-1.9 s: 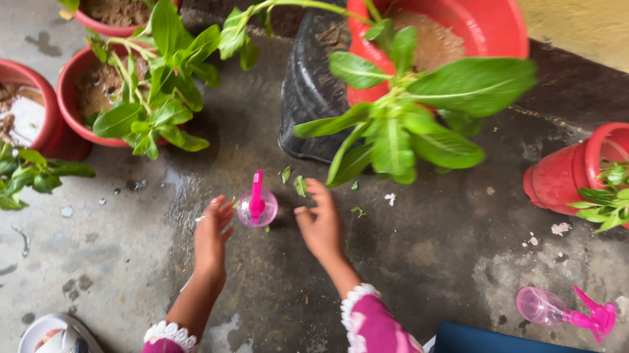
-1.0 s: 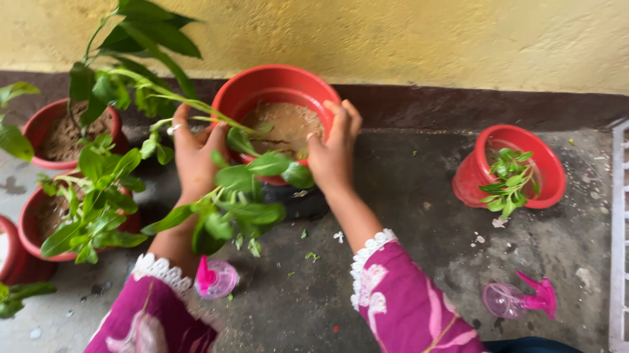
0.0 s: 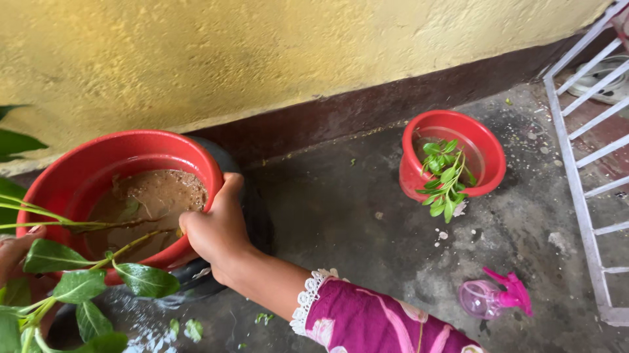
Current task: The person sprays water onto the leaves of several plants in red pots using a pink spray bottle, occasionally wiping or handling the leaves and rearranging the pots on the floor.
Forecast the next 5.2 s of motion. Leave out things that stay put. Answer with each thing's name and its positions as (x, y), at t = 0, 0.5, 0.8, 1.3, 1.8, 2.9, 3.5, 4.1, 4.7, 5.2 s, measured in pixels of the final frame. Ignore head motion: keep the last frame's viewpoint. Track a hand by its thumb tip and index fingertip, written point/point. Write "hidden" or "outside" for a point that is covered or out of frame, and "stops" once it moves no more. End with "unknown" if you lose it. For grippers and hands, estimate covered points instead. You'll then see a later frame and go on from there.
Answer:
red pot with thin-stemmed leafy plant: (123, 208) (277, 123) (315, 153) (328, 179) (333, 176) (354, 157) stops
red pot with mango sapling: outside outside outside outside outside outside outside (71, 232) (72, 208) outside
left hand: (38, 228)/(59, 238) (228, 135)/(232, 136) (270, 153)/(266, 163) (291, 185)/(288, 191) (298, 184)/(297, 190) outside outside outside outside outside
right hand: (186, 220)/(207, 184) (332, 143)/(344, 118) (354, 169)/(369, 156) (362, 193)/(377, 184) (366, 191)/(380, 182) (246, 209)/(249, 148) outside (6, 260)/(0, 233) (4, 222)/(4, 206) outside

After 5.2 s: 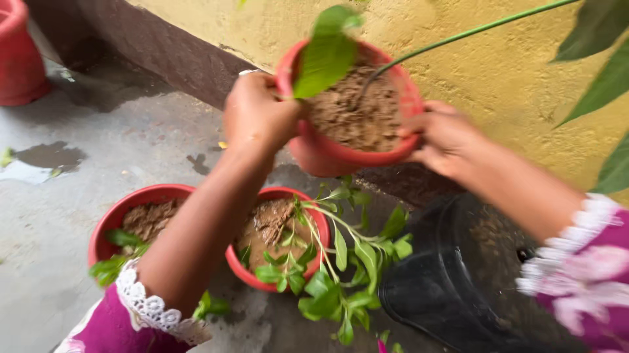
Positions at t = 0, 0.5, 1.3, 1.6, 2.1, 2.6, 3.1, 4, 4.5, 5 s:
red pot with mango sapling: (350, 108) (603, 183) (585, 233) (568, 235) (588, 225) (565, 216) (570, 221) (585, 225) (570, 207) (577, 205)
left hand: (303, 105)/(288, 94) (560, 179)/(541, 162) (538, 213)/(519, 193) (513, 199)/(510, 193) (564, 246)/(533, 229) (518, 198)/(507, 193) (523, 208)/(511, 206) (529, 214)/(505, 198) (524, 205)/(504, 186) (521, 198)/(498, 180)
right hand: (402, 128)/(403, 107) outside outside outside outside (610, 259)/(594, 246) (601, 256)/(580, 252) (609, 247)/(587, 235) (587, 240)/(583, 246) (591, 229)/(571, 222)

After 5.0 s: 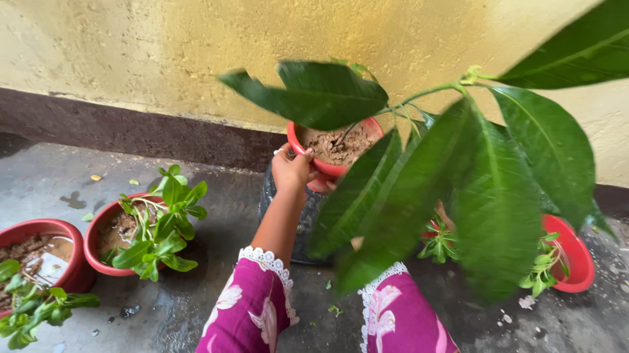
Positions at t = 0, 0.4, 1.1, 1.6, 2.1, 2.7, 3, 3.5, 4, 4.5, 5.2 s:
red pot with mango sapling: (336, 147) (340, 146) (343, 139) (340, 139) (344, 137) (342, 144) stops
pink spray bottle: (253, 290) (253, 290) (253, 290) (253, 290) (253, 290) (253, 290) (253, 290) (244, 317) (245, 321) (246, 319) outside
left hand: (309, 153)/(298, 144) (311, 150)/(301, 143) (312, 147)/(303, 141) (309, 142)/(303, 139) (310, 145)/(298, 138) (299, 169)/(284, 166) (257, 245)/(251, 237) (237, 288)/(248, 296) (234, 305)/(249, 311) (242, 308)/(259, 314) (315, 293)/(325, 293)
right hand: (353, 161)/(352, 160) (361, 158)/(358, 155) (352, 155)/(352, 154) (353, 154)/(353, 155) (349, 155)/(350, 157) (344, 193)/(349, 193) (301, 273)/(308, 267) (239, 338)/(254, 301) (254, 331)/(258, 310) (250, 330)/(257, 311) (314, 314)/(334, 300)

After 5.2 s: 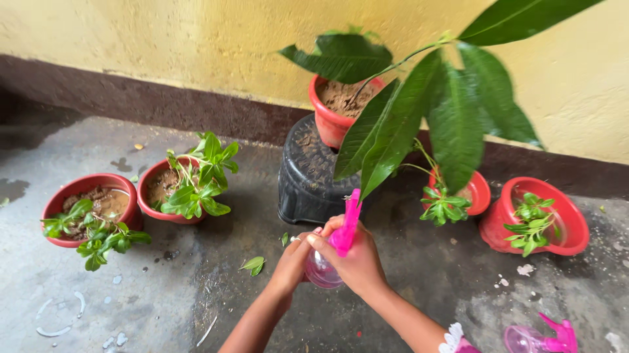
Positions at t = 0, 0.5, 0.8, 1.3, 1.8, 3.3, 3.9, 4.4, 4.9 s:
pink spray bottle: (331, 251) (397, 253) (469, 246) (507, 305) (511, 282) (499, 263) (494, 281) (480, 283) (503, 242)
left hand: (314, 232)/(324, 237) (352, 234)/(353, 231) (356, 192)/(352, 201) (388, 113)/(365, 100) (383, 140)/(384, 121) (370, 164)/(372, 130) (370, 166)/(367, 118) (364, 167)/(359, 104) (357, 157)/(356, 122)
right hand: (312, 241)/(329, 233) (370, 233)/(406, 172) (430, 199)/(446, 144) (474, 189)/(456, 171) (446, 188)/(425, 175) (418, 202)/(429, 212) (401, 221)/(419, 221) (386, 237)/(412, 238) (435, 168)/(439, 179)

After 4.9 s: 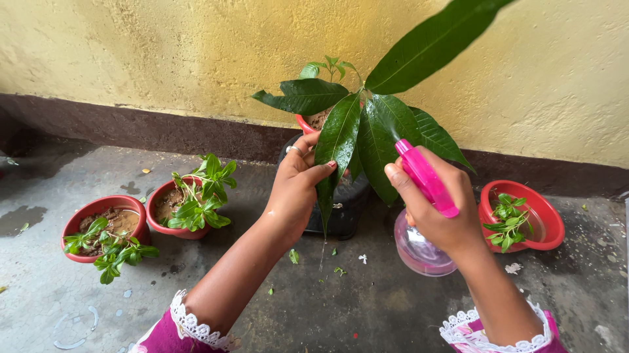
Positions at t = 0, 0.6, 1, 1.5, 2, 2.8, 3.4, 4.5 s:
pink spray bottle: (429, 221) (423, 244) (433, 221) (445, 228) (420, 237) (429, 246) (429, 243) (471, 201)
left hand: (331, 164)/(330, 135) (330, 157)/(330, 126) (340, 158)/(334, 133) (338, 156)/(326, 142) (347, 161)/(339, 148) (348, 169)/(340, 130) (328, 145)/(326, 123) (431, 70)/(402, 16)
right hand: (389, 169)/(395, 178) (363, 207)/(378, 207) (391, 170)/(400, 182) (395, 176)/(406, 178) (369, 196)/(378, 199) (372, 198)/(389, 199) (366, 201)/(382, 199) (447, 141)/(449, 146)

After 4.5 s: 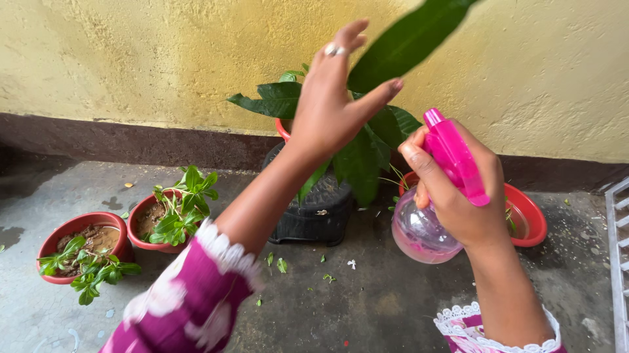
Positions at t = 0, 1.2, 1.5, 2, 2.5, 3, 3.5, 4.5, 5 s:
pink spray bottle: (435, 204) (439, 215) (425, 229) (419, 226) (381, 239) (363, 240) (376, 233) (388, 251) (385, 253)
left hand: (391, 77)/(358, 26) (382, 81)/(372, 76) (380, 74)/(353, 79) (286, 68)/(262, 56) (292, 132)/(279, 120) (296, 138)/(292, 129) (288, 133)/(271, 117) (316, 167)/(309, 149) (316, 161)/(315, 153)
right hand: (408, 147)/(412, 151) (409, 154)/(412, 160) (380, 170)/(387, 175) (402, 162)/(394, 163) (337, 201)/(340, 199) (313, 194)/(329, 200) (330, 187)/(341, 193) (343, 200)/(351, 202) (336, 208)/(346, 210)

